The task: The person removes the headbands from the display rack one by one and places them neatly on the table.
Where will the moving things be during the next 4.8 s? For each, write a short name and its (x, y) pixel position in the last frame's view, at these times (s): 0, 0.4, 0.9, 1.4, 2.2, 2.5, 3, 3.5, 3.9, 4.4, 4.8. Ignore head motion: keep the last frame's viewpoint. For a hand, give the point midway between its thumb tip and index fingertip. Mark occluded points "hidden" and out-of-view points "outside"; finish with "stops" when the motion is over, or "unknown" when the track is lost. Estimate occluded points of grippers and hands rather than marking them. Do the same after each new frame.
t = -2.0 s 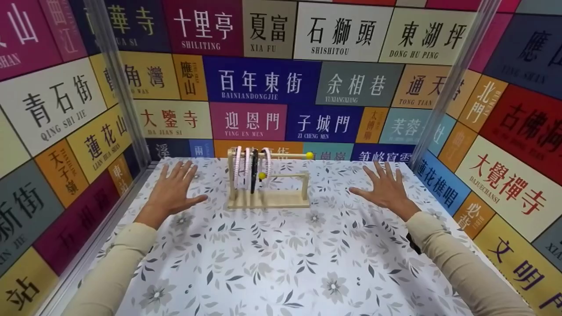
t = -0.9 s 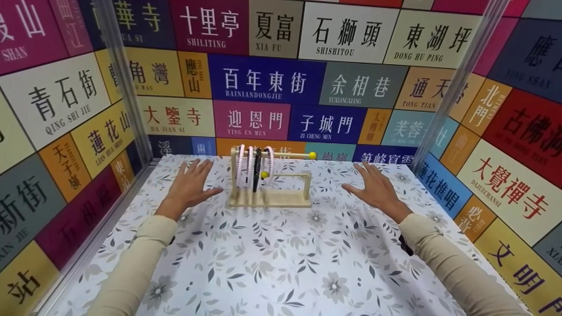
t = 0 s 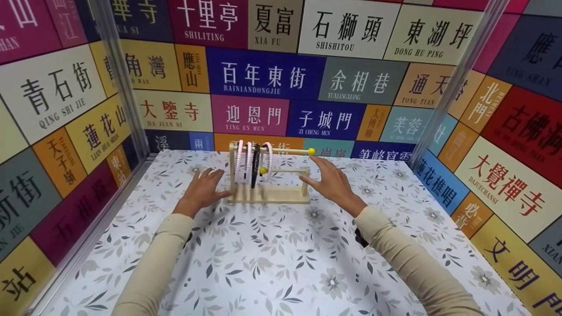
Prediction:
pink toothed headband: (268, 156) (268, 156) (268, 156) (268, 156) (268, 157) (268, 157) (268, 156) (268, 152) (275, 150) (283, 147) (294, 143)
left hand: (234, 177) (237, 181) (239, 185) (240, 190) stops
right hand: (311, 163) (292, 164) (279, 168) (274, 172) (273, 172) (272, 173) (273, 172) (276, 168) (282, 164) (293, 161) (305, 158)

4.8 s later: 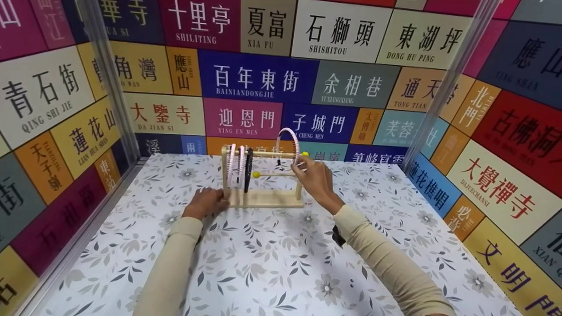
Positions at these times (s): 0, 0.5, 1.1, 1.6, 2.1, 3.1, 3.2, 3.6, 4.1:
pink toothed headband: (287, 147) (308, 145) (325, 152) (326, 165) (320, 186) (320, 197) stops
right hand: (298, 161) (318, 158) (336, 163) (340, 172) (336, 188) (342, 191) (342, 191) (342, 192) (340, 185)

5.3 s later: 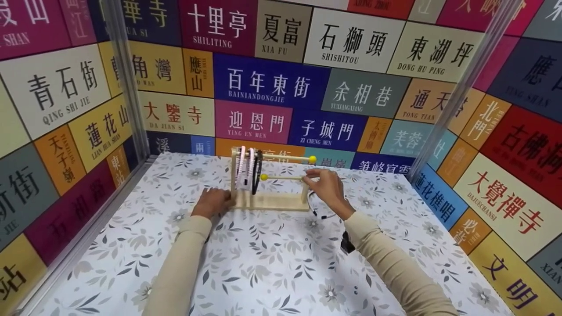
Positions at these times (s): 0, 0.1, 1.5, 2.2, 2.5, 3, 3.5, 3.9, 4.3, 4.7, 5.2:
black headband: (257, 171) (257, 171) (257, 171) (262, 172) (261, 167) (265, 160) (274, 157) (284, 156) (298, 155) (312, 156) (326, 158)
right hand: (308, 171) (301, 170) (262, 173) (265, 172) (268, 171) (275, 165) (284, 161) (296, 160) (309, 159) (323, 159) (339, 163)

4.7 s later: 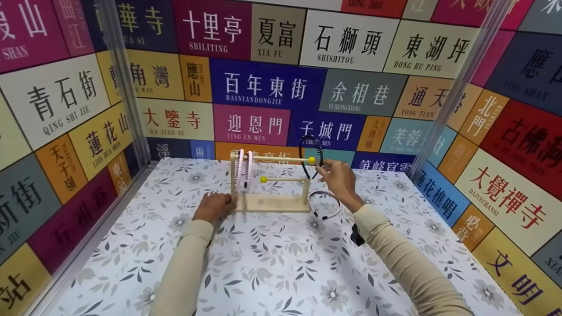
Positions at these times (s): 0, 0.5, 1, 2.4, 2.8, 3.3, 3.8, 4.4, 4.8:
black headband: (311, 157) (325, 159) (345, 168) (359, 201) (360, 204) (360, 206) (359, 209) stops
right hand: (322, 160) (338, 163) (356, 173) (374, 203) (377, 205) (379, 209) (379, 208) (369, 191) (347, 182)

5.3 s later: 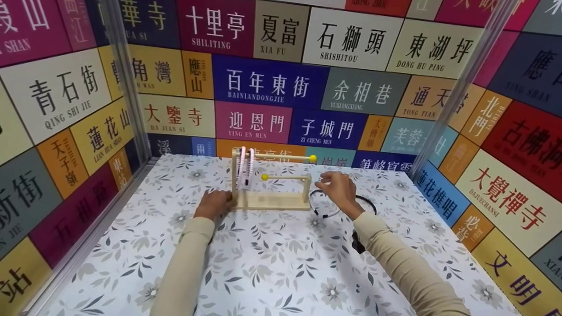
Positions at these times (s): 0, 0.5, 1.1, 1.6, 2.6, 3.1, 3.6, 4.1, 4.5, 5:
pink toothed headband: (250, 167) (250, 167) (250, 167) (250, 167) (250, 163) (257, 157) (266, 151) (284, 149) (300, 150) (315, 150)
right hand: (322, 175) (301, 173) (275, 174) (258, 173) (259, 168) (267, 162) (278, 157) (296, 156) (311, 156) (327, 155)

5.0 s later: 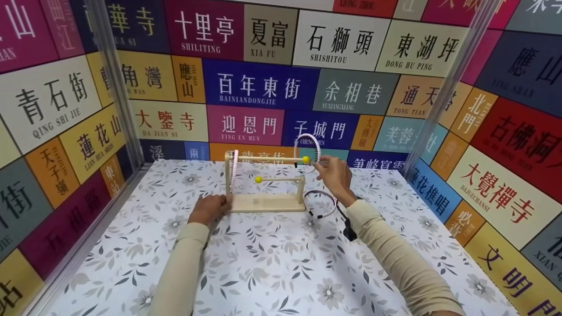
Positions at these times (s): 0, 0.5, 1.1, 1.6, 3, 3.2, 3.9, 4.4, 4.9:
pink toothed headband: (307, 151) (321, 155) (328, 172) (326, 195) (319, 235) stops
right hand: (320, 156) (335, 160) (347, 175) (349, 197) (344, 229) (347, 228) (330, 206) (299, 196) (274, 187)

